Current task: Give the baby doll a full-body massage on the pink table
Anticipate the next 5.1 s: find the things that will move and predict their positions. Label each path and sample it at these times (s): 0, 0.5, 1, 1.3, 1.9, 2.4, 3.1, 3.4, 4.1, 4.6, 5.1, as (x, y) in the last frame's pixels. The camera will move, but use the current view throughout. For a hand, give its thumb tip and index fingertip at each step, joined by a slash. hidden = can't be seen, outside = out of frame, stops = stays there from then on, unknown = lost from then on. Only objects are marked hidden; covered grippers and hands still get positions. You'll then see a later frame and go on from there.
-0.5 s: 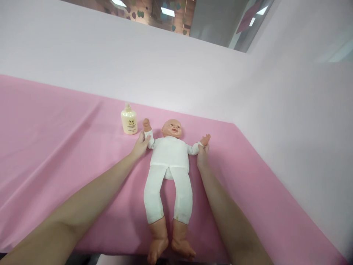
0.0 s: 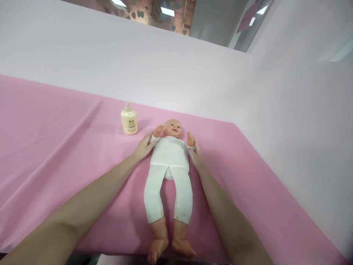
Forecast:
left hand: (157, 139)/(157, 131) (159, 143)/(160, 133) (159, 141)/(160, 132) (158, 140)/(158, 129) (154, 137)/(154, 128) (154, 139)/(153, 130) (159, 141)/(159, 133) (154, 138)/(148, 125) (153, 139)/(151, 133) (154, 140)/(150, 128) (159, 143)/(158, 134)

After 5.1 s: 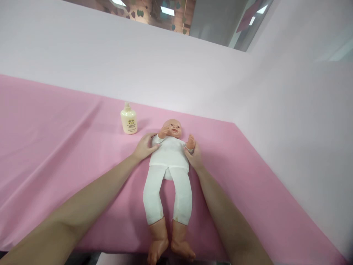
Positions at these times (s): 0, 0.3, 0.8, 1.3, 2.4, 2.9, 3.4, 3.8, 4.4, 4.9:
left hand: (159, 143)/(158, 134) (160, 143)/(158, 135) (155, 138)/(154, 132) (153, 138)/(150, 127) (160, 146)/(160, 138) (159, 141)/(159, 134) (155, 139)/(148, 126) (154, 138)/(151, 128) (156, 142)/(154, 130) (159, 142)/(157, 134)
right hand: (184, 147)/(189, 137) (183, 147)/(186, 138) (188, 143)/(198, 135) (190, 145)/(192, 136) (184, 147)/(188, 140) (185, 145)/(190, 135) (190, 143)/(194, 134) (188, 144)/(194, 136) (187, 145)/(194, 134) (185, 145)/(189, 138)

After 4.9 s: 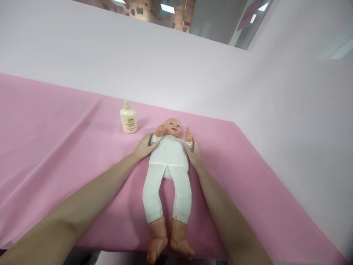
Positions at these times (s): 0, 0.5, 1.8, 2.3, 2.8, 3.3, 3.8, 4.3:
left hand: (159, 141)/(156, 133) (158, 140)/(156, 134) (161, 144)/(160, 138) (142, 130)/(143, 127) (157, 146)/(162, 141) (154, 137)/(150, 126) (160, 143)/(156, 129) (154, 138)/(151, 124)
right hand: (185, 144)/(189, 137) (185, 144)/(188, 137) (184, 145)/(187, 139) (202, 142)/(208, 137) unknown

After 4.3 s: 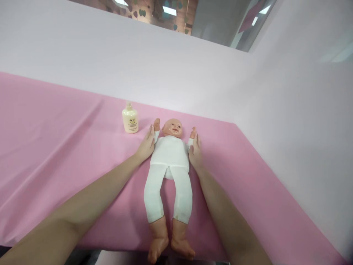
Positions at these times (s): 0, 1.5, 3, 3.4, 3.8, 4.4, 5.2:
left hand: (156, 139)/(153, 125) (165, 151)/(163, 141) (157, 139)/(156, 130) (156, 139)/(156, 133) (156, 139)/(152, 128) (162, 144)/(162, 140) (157, 139)/(156, 137)
right hand: (191, 144)/(195, 133) (184, 151)/(191, 137) (189, 144)/(191, 134) (190, 144)/(189, 138) (189, 144)/(194, 135) (186, 147)/(185, 138) (192, 144)/(196, 136)

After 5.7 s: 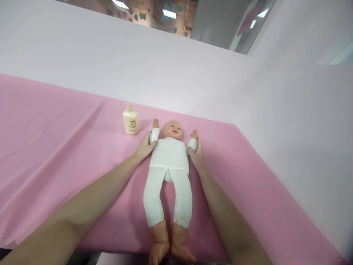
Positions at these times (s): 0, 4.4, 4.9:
left hand: (156, 140)/(154, 131) (139, 130)/(138, 132) (146, 135)/(143, 129)

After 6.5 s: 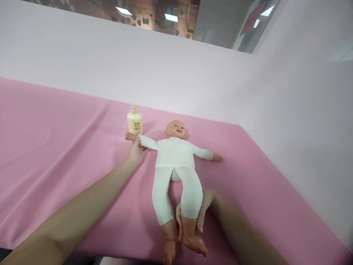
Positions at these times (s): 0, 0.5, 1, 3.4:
left hand: (138, 136)/(142, 134) (138, 135)/(142, 134) (162, 151)/(162, 142) (163, 152)/(162, 143)

